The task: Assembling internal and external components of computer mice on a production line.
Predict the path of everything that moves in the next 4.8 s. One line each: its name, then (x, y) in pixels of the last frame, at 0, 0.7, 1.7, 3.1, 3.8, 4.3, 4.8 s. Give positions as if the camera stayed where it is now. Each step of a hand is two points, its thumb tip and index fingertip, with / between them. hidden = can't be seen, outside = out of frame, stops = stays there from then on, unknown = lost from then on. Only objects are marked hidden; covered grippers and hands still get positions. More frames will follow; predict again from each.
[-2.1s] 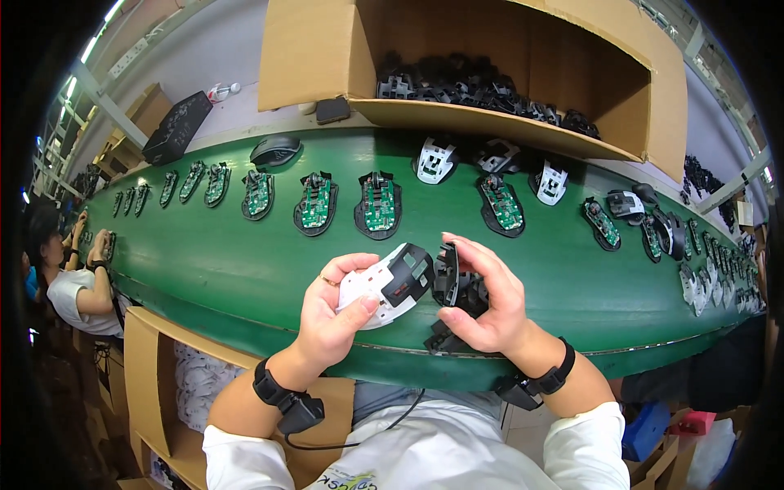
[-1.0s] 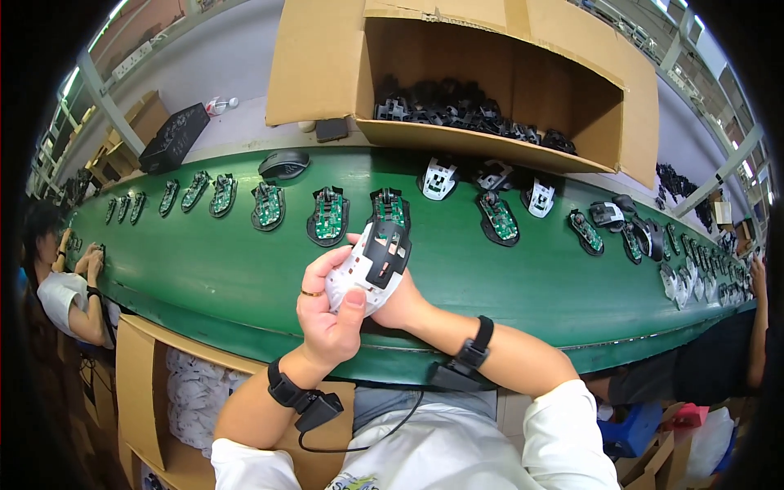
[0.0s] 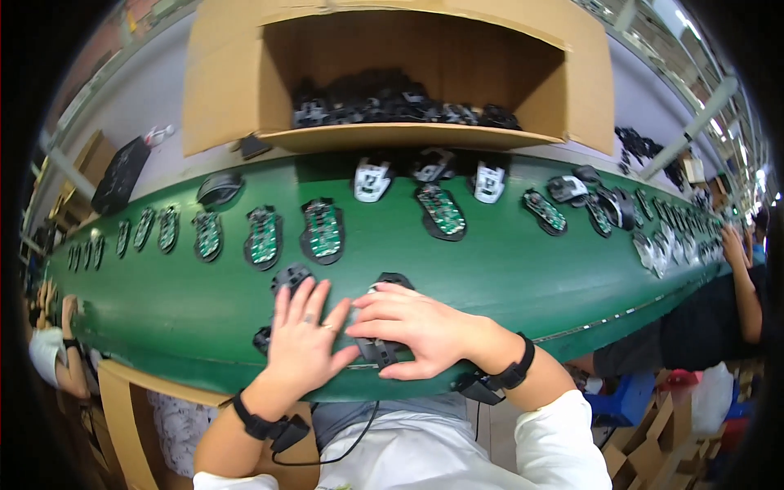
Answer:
black plastic mouse insert: (385, 350) (430, 307) (372, 316) (375, 305) (389, 287) (377, 295) (373, 295)
pile of black plastic inserts: (282, 312) (271, 311) (216, 302) (211, 322) stops
left hand: (358, 351)/(343, 303) (261, 356)/(273, 340) (222, 331)/(209, 298) (155, 435)/(156, 435) (214, 388)/(211, 399) (202, 392)/(193, 406) (190, 393)/(185, 405)
right hand: (390, 368)/(357, 325) (438, 327)/(425, 287) (371, 339)/(357, 291) (377, 326)/(363, 279) (383, 308)/(377, 265) (369, 320)/(365, 273) (367, 316)/(362, 269)

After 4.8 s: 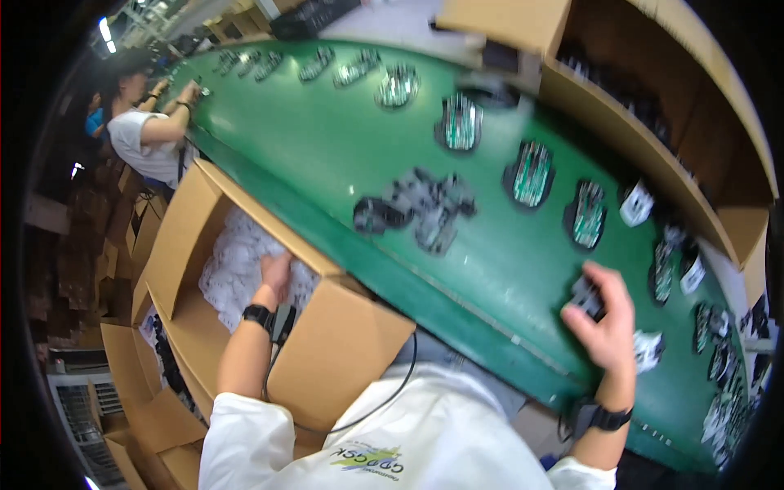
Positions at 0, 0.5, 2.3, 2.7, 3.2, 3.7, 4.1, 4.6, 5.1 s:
black plastic mouse insert: (587, 296) (585, 290) (602, 275) (598, 276) (592, 274) (592, 270) (582, 257) (557, 263) (528, 274)
bunch of white mouse shells: hidden (212, 202) (239, 115) stops
bunch of white mouse shells: hidden hidden hidden hidden (274, 289) (205, 185) (293, 126) (295, 90) (281, 98)
left hand: (293, 243)/(276, 249) (230, 213)/(201, 183) (256, 293)/(249, 314) (267, 292)/(262, 306) (271, 278)/(255, 284) (216, 182)/(193, 181) (306, 124)/(290, 104) (284, 85)/(293, 75) (426, 48)/(429, 33)
right hand: (570, 310)/(591, 266) (564, 309)/(586, 260) (583, 288)/(597, 253) (579, 284)/(592, 250) (572, 278)/(588, 246) (572, 273)/(588, 243) (561, 268)/(582, 234) (534, 278)/(560, 233) (513, 294)/(529, 243)

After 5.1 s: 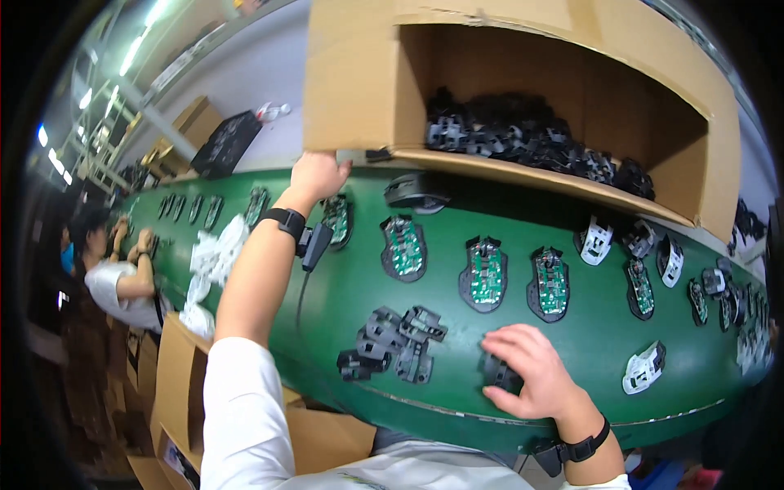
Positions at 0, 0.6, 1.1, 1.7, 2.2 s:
white earbud case: hidden hidden (444, 403) (430, 394) (432, 381)
left hand: (345, 169)/(342, 150) (342, 166)/(343, 144) (439, 415)/(456, 374) (424, 380)/(435, 353) (425, 392)/(424, 374)
right hand: (493, 388)/(491, 344) (484, 388)/(478, 361) (444, 419)/(450, 358) (453, 396)/(438, 363) (453, 374)/(437, 352)

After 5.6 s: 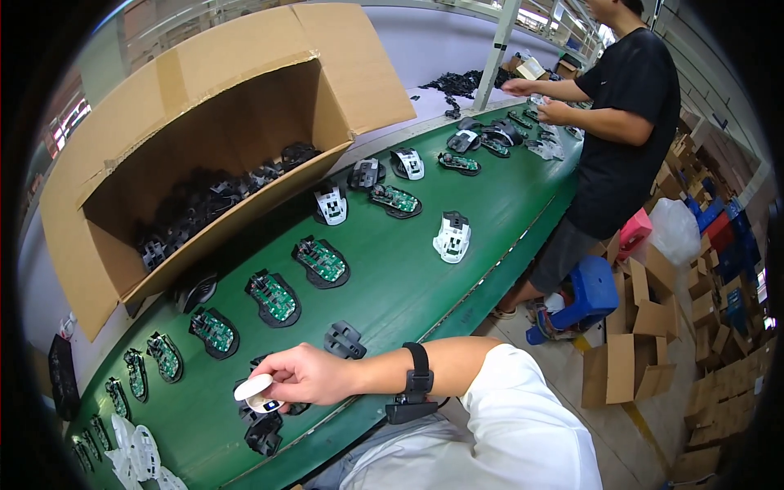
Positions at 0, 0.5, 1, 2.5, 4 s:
white earbud case: (258, 394) (256, 396) (265, 388) (248, 409) (263, 405)
right hand: (262, 390)/(253, 387) (262, 392)/(251, 388) (264, 396)/(248, 389) (252, 407)/(234, 398) (266, 390)/(247, 386)

